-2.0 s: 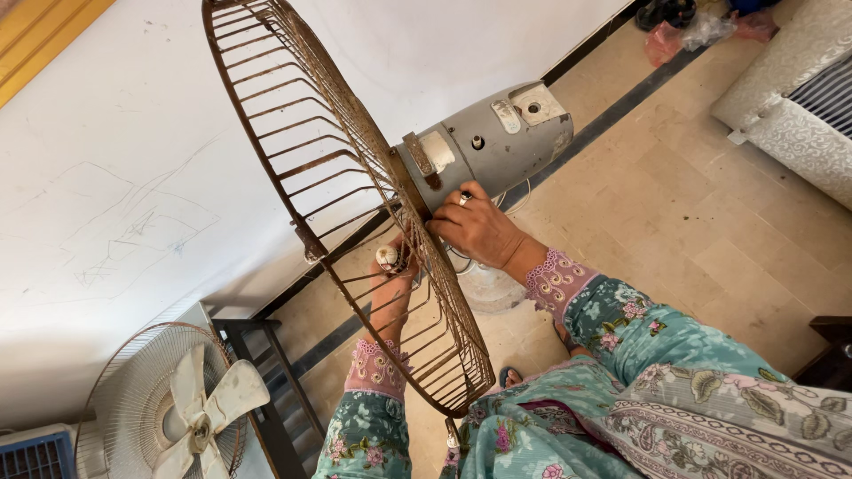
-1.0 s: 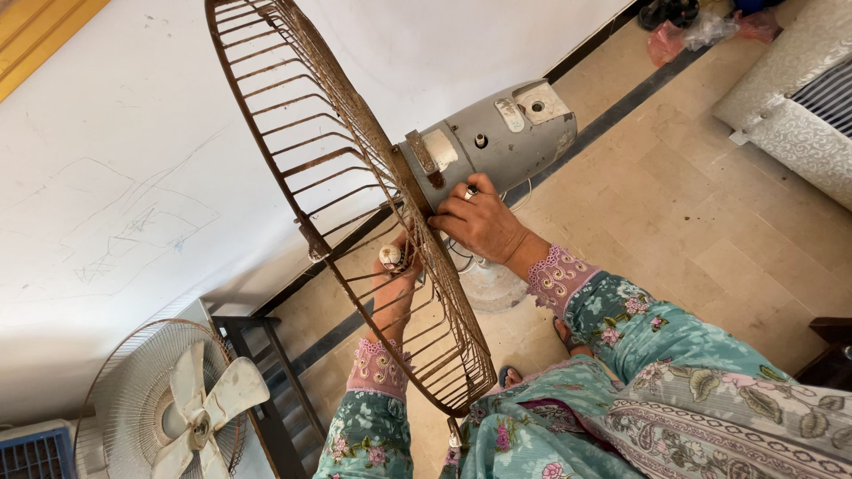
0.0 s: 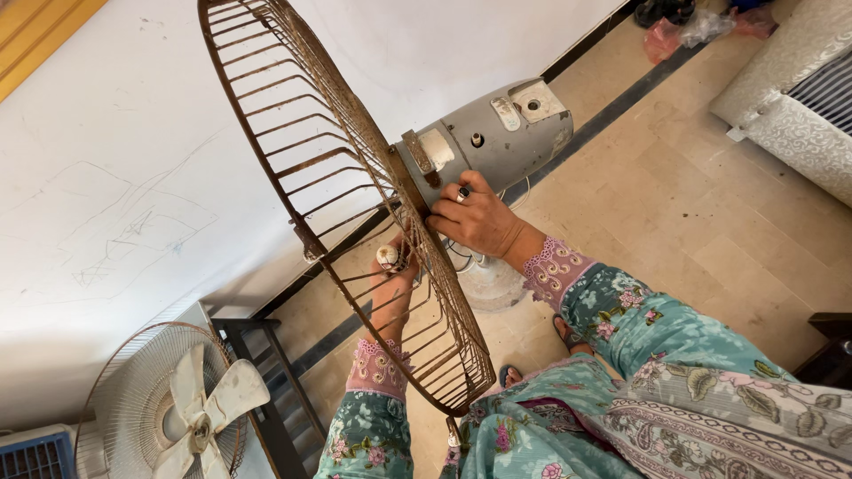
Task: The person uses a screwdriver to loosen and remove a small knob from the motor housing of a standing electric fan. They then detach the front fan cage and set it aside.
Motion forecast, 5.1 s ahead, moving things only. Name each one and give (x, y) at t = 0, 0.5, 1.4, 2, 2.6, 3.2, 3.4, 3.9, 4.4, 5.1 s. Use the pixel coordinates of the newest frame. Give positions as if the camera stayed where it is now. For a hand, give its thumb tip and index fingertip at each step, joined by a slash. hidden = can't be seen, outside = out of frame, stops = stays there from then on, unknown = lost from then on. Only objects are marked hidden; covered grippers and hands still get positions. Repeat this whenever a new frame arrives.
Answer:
screwdriver with stars-and-stripes handle: (391, 255) (392, 257) (390, 258) (392, 258) (359, 267) (262, 409) (397, 312) (417, 274) (416, 255) (409, 261)
left hand: (418, 259)/(411, 232) (419, 258)/(411, 232) (416, 257)/(409, 232) (418, 259)/(411, 234) (392, 256)/(379, 233) (310, 308)/(249, 295) (435, 256)/(398, 227) (416, 254)/(391, 231) (423, 272)/(406, 255) (418, 283)/(403, 269)
right hand: (439, 222)/(433, 219) (433, 228)/(435, 224) (430, 229)/(433, 221) (434, 227)/(433, 223) (442, 222)/(428, 209) (388, 238)/(376, 195) (459, 380)/(394, 287) (422, 305)/(401, 291) (433, 278)/(411, 282) (425, 279)/(406, 272)

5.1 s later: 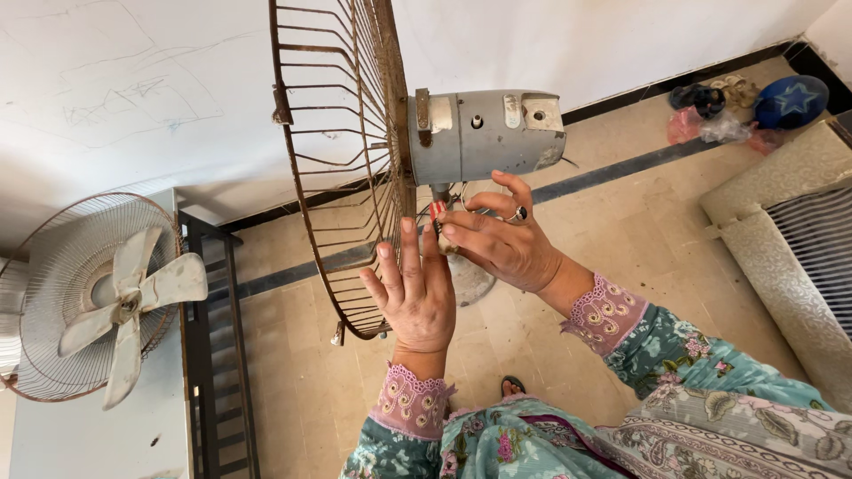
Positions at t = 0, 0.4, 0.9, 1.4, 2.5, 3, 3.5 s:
left hand: (435, 246)/(427, 227) (427, 254)/(425, 227) (437, 245)/(424, 232) (436, 263)/(437, 240) (457, 272)/(456, 253) (460, 272)/(456, 261) (460, 269)/(457, 253)

